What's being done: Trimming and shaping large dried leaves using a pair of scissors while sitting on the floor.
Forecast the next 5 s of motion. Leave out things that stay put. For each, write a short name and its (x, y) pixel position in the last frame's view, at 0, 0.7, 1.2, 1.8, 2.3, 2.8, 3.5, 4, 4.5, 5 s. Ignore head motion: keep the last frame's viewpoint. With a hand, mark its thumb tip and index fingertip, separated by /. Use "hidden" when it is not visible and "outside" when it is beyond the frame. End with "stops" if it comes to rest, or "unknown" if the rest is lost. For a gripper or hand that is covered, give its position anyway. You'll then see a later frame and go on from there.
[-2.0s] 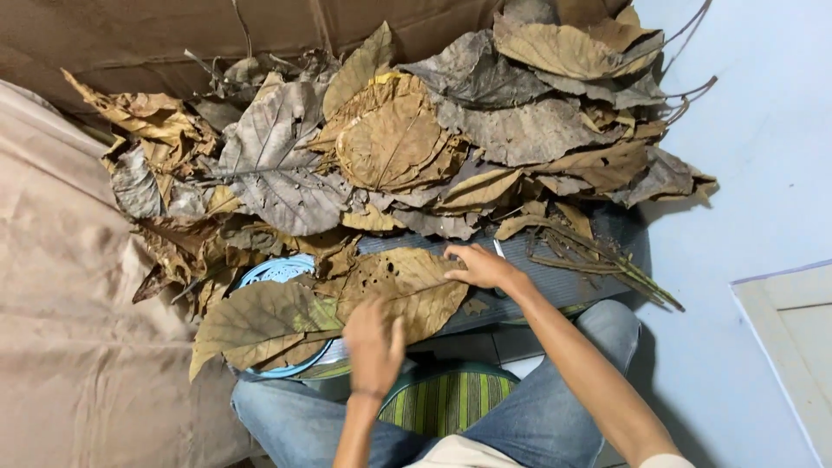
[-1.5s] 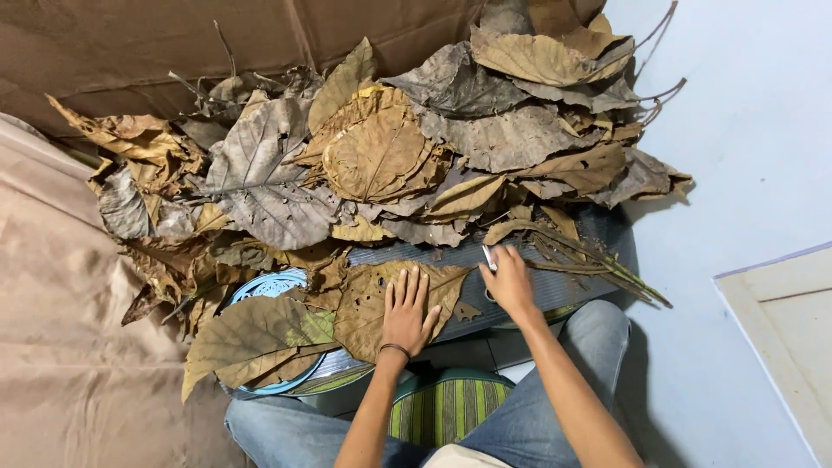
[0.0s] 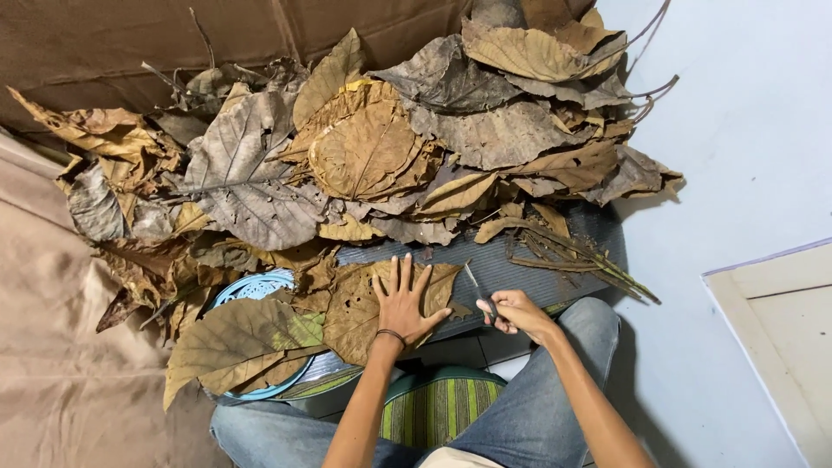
green-handled scissors: (482, 298) (464, 284) (462, 288) (465, 287) (473, 281) (462, 278) stops
left hand: (450, 311)/(431, 267) (446, 309)/(432, 274) (445, 310)/(432, 275) (445, 309)/(432, 275) (438, 299)/(430, 272) stops
right hand: (483, 306)/(489, 313) (467, 290)/(476, 302) (469, 298)/(478, 307) (470, 297)/(479, 303) (483, 295)/(492, 270) (465, 288)/(470, 265) (463, 242)/(459, 238) (443, 242)/(447, 235) (460, 242)/(461, 240) (450, 242)/(447, 232)

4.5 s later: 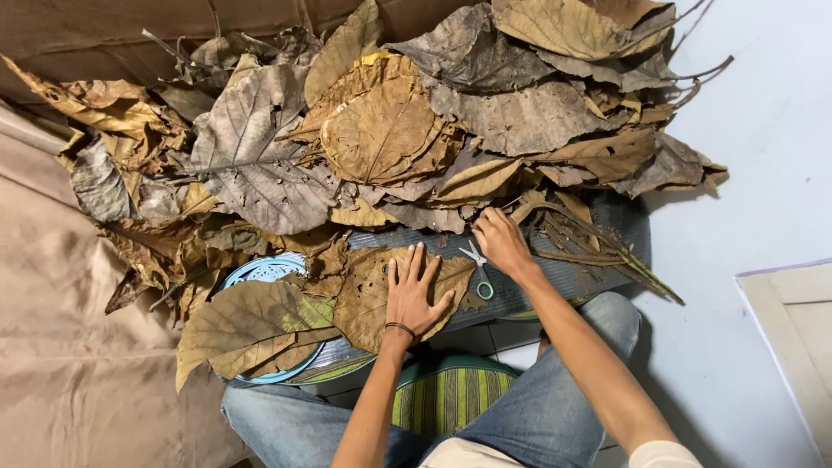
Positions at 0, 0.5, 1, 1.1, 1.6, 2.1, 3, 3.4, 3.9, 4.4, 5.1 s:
green-handled scissors: (481, 270) (481, 270) (481, 270) (481, 270) (481, 270) (481, 270) (481, 270) (486, 260) (489, 266) (490, 265) (502, 272)
left hand: (453, 292)/(439, 259) (452, 290)/(438, 258) (452, 291)/(438, 258) (452, 291)/(437, 257) (452, 291)/(438, 257) (449, 289)/(435, 252) (441, 284)/(433, 267) (443, 295)/(439, 270) (434, 280)/(431, 260) (453, 299)/(440, 275) (445, 307)/(443, 279)
right hand: (476, 230)/(478, 228) (466, 230)/(464, 220) (484, 236)/(477, 223) (477, 234)/(470, 218) (489, 229)/(481, 221) (493, 228)/(492, 202) (513, 248)/(512, 236) (486, 269)/(496, 262) (493, 277)/(500, 262) (498, 278)/(508, 269) (513, 285)/(516, 278)

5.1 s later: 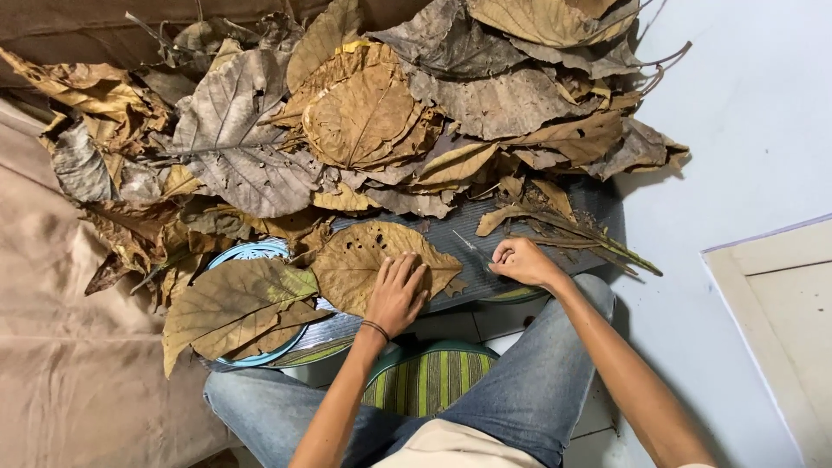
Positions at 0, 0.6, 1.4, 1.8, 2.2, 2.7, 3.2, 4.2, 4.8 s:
green-handled scissors: (481, 256) (479, 268) (491, 321) (483, 317) (481, 316) (473, 311) (466, 310) (457, 304) (457, 303)
left hand: (427, 292)/(425, 264) (428, 301)/(402, 261) (416, 294)/(400, 260) (415, 293)/(399, 260) (416, 293)/(400, 260) (416, 295)/(400, 260) (415, 295)/(400, 260) (416, 298)/(400, 261) (334, 350)/(353, 328)
right hand: (494, 270)/(497, 264) (497, 281)/(497, 277) (503, 330)/(511, 330) (492, 320)/(500, 324) (490, 321)/(497, 323) (484, 319)/(491, 317) (481, 320)/(486, 317) (472, 314)/(475, 313) (476, 314)/(480, 315)

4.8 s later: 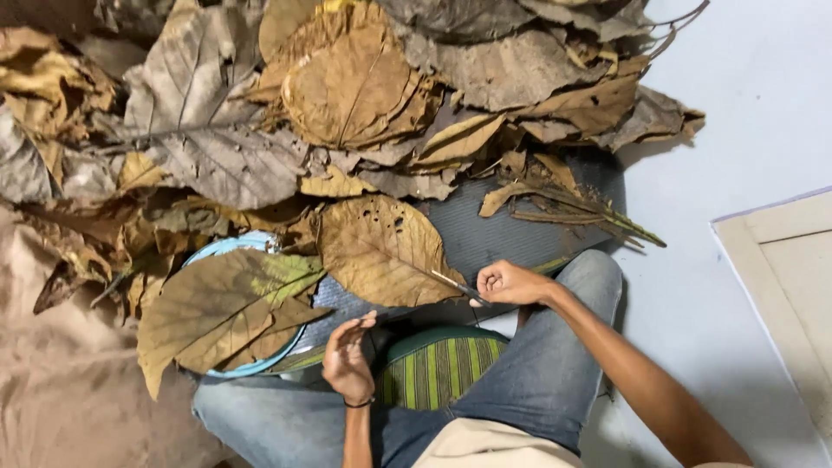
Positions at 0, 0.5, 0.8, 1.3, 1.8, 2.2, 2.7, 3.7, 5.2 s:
brown dried leaf with holes: (385, 250) (382, 243) (383, 246) (381, 246) (381, 242) (379, 242) (379, 242) (376, 242) (407, 248)
green-handled scissors: (463, 289) (460, 283) (457, 288) (452, 282) (441, 277) (435, 274) (430, 270) (413, 263) (434, 260)
left hand: (338, 347)/(357, 321) (413, 302)/(406, 279) (420, 293)/(413, 273) (419, 294)/(410, 273) (417, 293)/(409, 271) (416, 292)/(408, 271) (417, 293)/(408, 272) (414, 292)/(405, 272) (429, 275)/(397, 241)
right hand: (483, 300)/(487, 301) (475, 295)/(480, 294) (473, 297)/(477, 294) (466, 292)/(471, 289) (457, 283)/(464, 283) (448, 282)/(459, 280) (445, 279)/(453, 277) (425, 272)/(435, 270) (448, 268)/(456, 267)

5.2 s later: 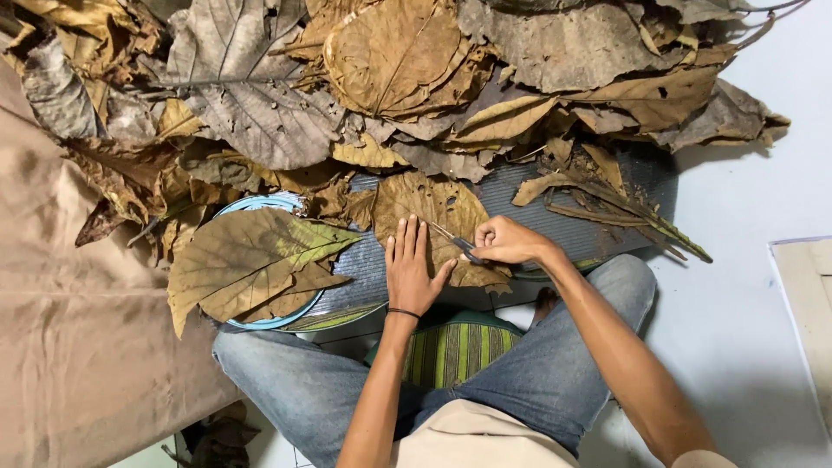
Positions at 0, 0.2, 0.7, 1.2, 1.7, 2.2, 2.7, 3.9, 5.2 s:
green-handled scissors: (462, 246) (461, 245) (458, 243) (455, 239) (447, 233) (443, 230) (437, 227) (430, 225) (438, 222)
right hand: (475, 256)/(484, 254) (476, 255)/(485, 253) (468, 252)/(477, 252) (470, 249)/(480, 250) (457, 244)/(467, 244) (455, 241)/(464, 240) (447, 237)/(456, 236) (439, 241)/(458, 237) (443, 227)/(457, 235)

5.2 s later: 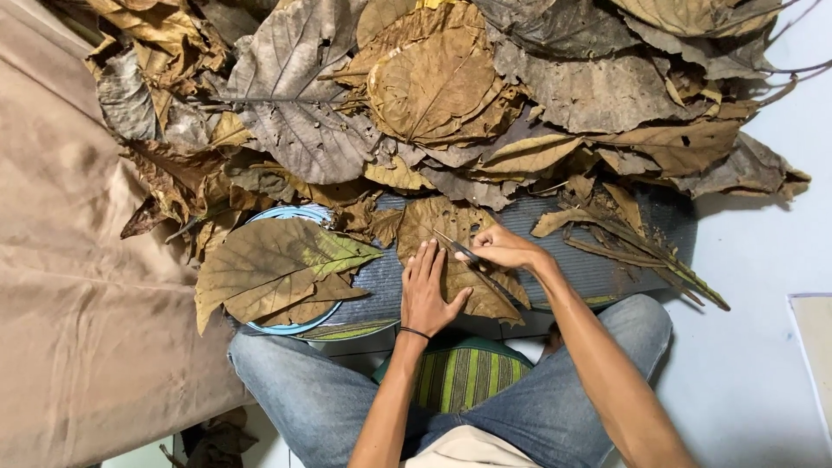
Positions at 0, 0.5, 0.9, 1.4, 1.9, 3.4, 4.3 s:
green-handled scissors: (462, 250) (452, 249) (445, 243) (442, 239) (435, 231) (562, 303) (556, 299)
left hand: (471, 291)/(445, 251) (471, 290)/(446, 251) (470, 289)/(445, 251) (471, 287)/(444, 247) (471, 288)/(444, 249) (473, 269)/(434, 233) (486, 280)/(436, 232)
right hand: (466, 255)/(479, 264) (464, 262)/(473, 260) (454, 258)/(468, 254) (446, 250)/(461, 248) (443, 241)/(457, 243) (567, 312)/(579, 314) (564, 309)/(575, 310)

